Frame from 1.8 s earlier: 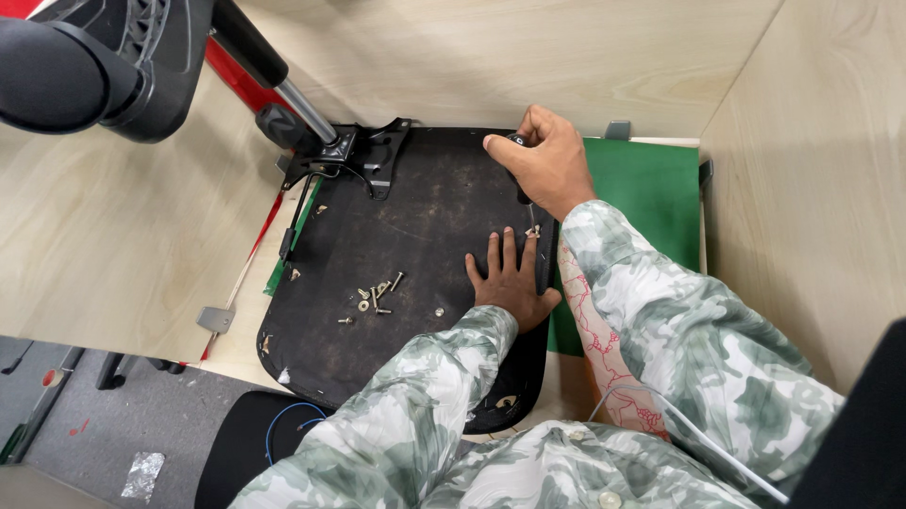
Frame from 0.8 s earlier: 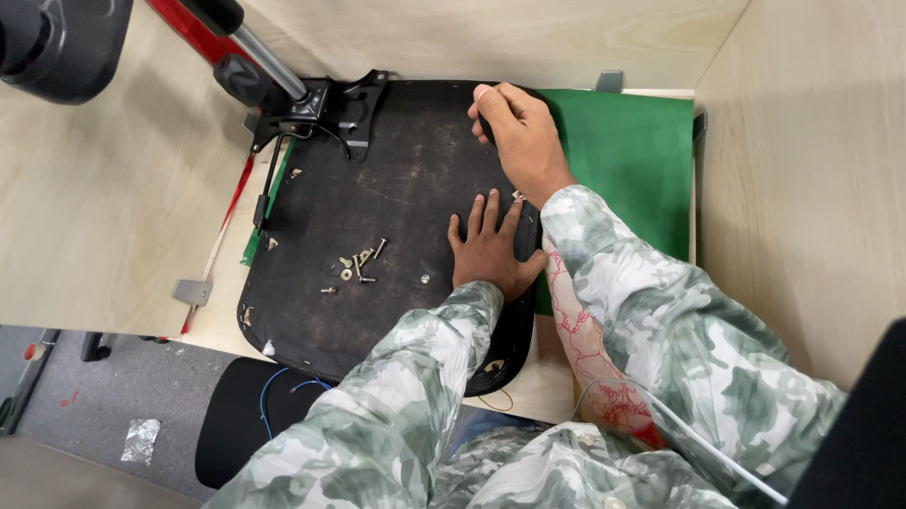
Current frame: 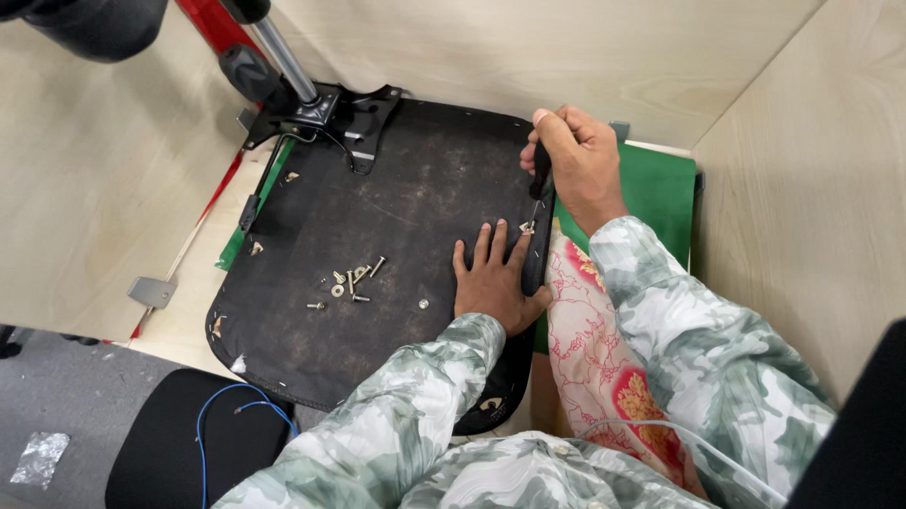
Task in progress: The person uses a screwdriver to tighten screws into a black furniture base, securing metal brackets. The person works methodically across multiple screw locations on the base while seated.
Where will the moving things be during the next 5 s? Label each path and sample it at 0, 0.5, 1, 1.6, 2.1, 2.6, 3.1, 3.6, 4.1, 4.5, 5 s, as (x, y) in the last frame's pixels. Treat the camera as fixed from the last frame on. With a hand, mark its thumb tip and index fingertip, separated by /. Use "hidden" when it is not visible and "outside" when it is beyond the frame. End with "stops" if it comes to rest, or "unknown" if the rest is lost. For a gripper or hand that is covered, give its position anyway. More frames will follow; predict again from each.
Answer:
black-handled screwdriver: (539, 177) (549, 176) (528, 173) (547, 178) (538, 168) (541, 181) (547, 177) (523, 176) (531, 184) (532, 183) (562, 232)
left hand: (550, 292)/(522, 231) (548, 293)/(521, 231) (548, 292)/(524, 230) (548, 293)/(524, 230) (550, 290)/(520, 228) (543, 296)/(522, 231) (545, 296)/(517, 233) (538, 301)/(514, 235) (445, 284)/(452, 269) (396, 279)/(404, 265) (382, 274)/(395, 262)
right hand: (543, 115)/(536, 141) (570, 91)/(555, 132) (530, 121)/(518, 137) (552, 103)/(543, 133) (550, 93)/(527, 122) (537, 115)/(547, 136) (550, 92)/(540, 134) (518, 122)/(515, 145) (525, 111)/(523, 143) (533, 131)/(543, 138) (640, 192)/(595, 202)

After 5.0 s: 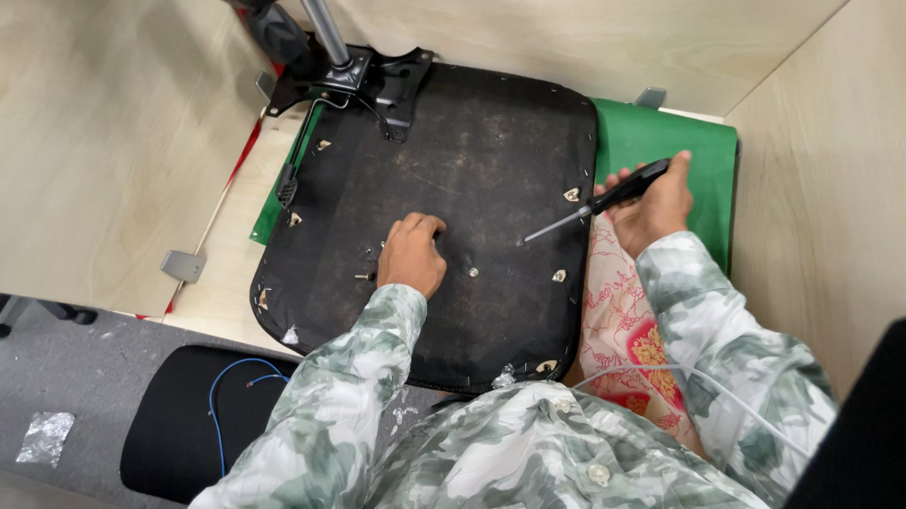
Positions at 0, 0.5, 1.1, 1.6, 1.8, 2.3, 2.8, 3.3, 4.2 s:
black-handled screwdriver: (606, 199) (551, 229) (544, 223) (563, 112) (564, 106) (568, 119) (565, 146) (564, 109) (545, 121)
black chair seat base: (430, 226) (430, 226) (430, 226) (430, 226) (430, 226) (430, 226) (411, 214) (403, 226) (402, 243)
small silver screw: hidden (456, 223) (489, 222) (492, 142) (496, 120) (499, 120) (499, 132) (500, 170) (499, 188)
left hand: (429, 241)/(441, 228) (453, 226)/(461, 219) (489, 222)/(488, 215) (494, 143)/(489, 139) (497, 121)/(491, 119) (495, 121)/(499, 116) (490, 139)/(497, 131) (492, 172)/(501, 164) (503, 192)/(496, 180)
right hand: (691, 158)/(642, 169) (621, 187)/(570, 201) (598, 182)/(562, 196) (605, 43)/(584, 55) (601, 35)/(581, 49) (616, 54)/(595, 72) (614, 81)/(592, 101) (597, 49)/(580, 61) (547, 77)/(541, 74)

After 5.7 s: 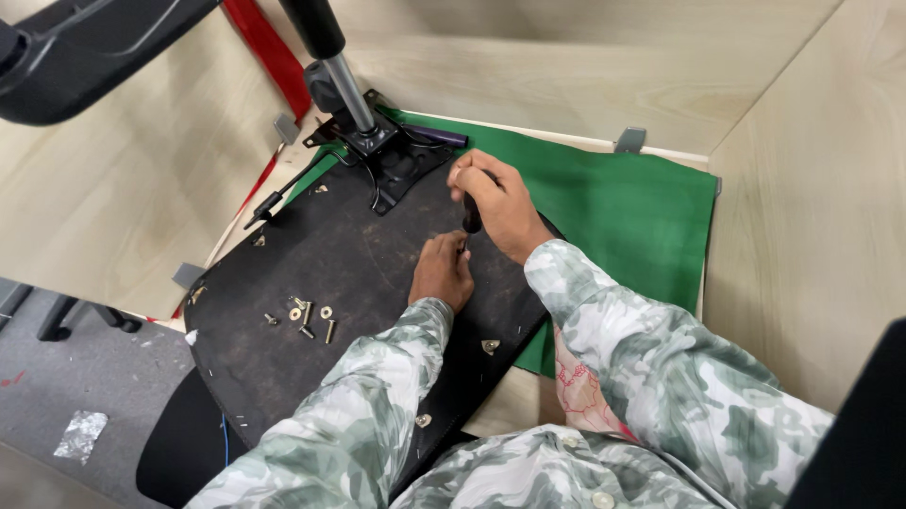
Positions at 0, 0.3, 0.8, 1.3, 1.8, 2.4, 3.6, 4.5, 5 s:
black-handled screwdriver: (471, 213) (468, 211) (458, 212) (462, 215) (465, 203) (463, 213) (436, 223) (455, 203) (450, 207)
left hand: (466, 253)/(464, 235) (469, 252)/(459, 248) (465, 257)/(464, 249) (465, 261)/(457, 253) (465, 257)/(458, 247) (463, 258)/(458, 247) (464, 256)/(455, 250) (461, 258)/(454, 252) (462, 255)/(455, 244)
right hand: (460, 171)/(456, 184) (451, 156)/(455, 193) (449, 165)/(441, 186) (441, 171)/(442, 185) (474, 139)/(454, 164) (446, 168)/(456, 185) (401, 198)/(425, 200) (458, 141)/(442, 163) (428, 161)/(452, 168)

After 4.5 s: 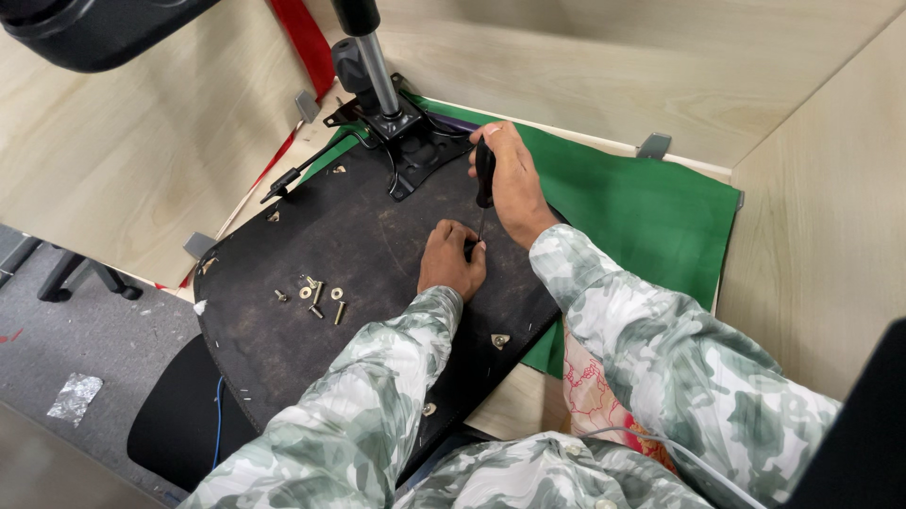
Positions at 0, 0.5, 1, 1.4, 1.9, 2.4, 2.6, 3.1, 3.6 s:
black-handled screwdriver: (484, 188) (479, 192) (489, 177) (473, 184) (474, 189) (478, 188) (476, 178) (458, 186) (467, 190)
right hand: (492, 124)/(473, 147) (460, 143)/(483, 152) (487, 105)/(482, 147) (478, 133)/(460, 142) (458, 140)/(472, 154) (466, 118)/(468, 157) (482, 109)/(466, 138) (434, 140)/(446, 152) (446, 138)/(444, 157)

